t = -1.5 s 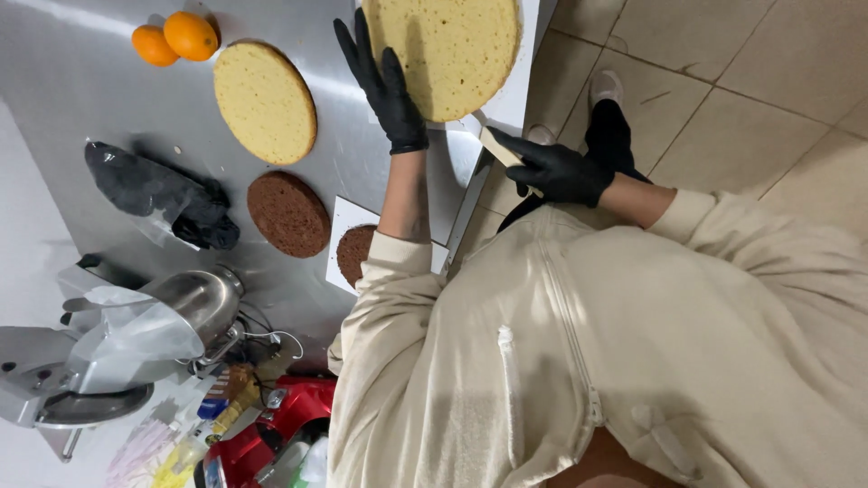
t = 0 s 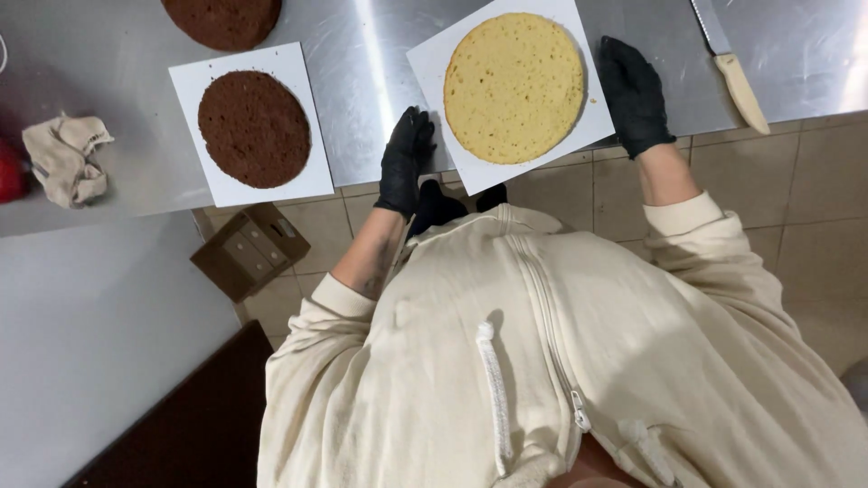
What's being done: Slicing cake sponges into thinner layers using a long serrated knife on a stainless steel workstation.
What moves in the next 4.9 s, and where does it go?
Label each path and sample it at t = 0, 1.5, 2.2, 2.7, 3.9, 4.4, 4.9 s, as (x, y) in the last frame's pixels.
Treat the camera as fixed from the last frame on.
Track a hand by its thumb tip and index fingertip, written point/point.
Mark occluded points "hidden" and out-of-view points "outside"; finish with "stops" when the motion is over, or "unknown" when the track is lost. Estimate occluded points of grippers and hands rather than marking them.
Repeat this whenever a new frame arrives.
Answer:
yellow sponge layer: (514, 88) (446, 66) (451, 79) (449, 72) (427, 53) outside outside
yellow sponge layer with golden-brown crust: outside outside outside outside outside outside (420, 18)
left hand: (406, 127)/(413, 109) (402, 107)/(387, 81) (409, 15)/outside (375, 63)/(378, 40) (377, 106)/(379, 89) unknown
right hand: (601, 64)/(604, 42) (476, 23)/(485, 10) (475, 128)/(472, 123) (522, 106)/(524, 92) (503, 43)/(505, 24) (520, 21)/(517, 6) (555, 41)/(550, 29)

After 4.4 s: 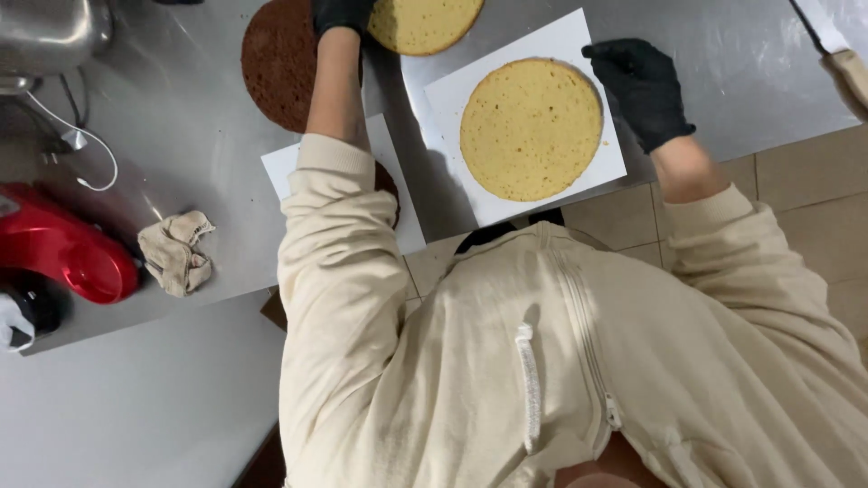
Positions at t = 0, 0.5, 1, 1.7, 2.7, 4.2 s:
yellow sponge layer with golden-brown crust: (453, 72) (499, 96) (549, 123) (549, 119) (509, 135) outside
right hand: (599, 67)/(595, 53) (640, 80)/(632, 68) (614, 78)/(600, 62) (604, 79)/(594, 63) (578, 123)/(572, 101) outside

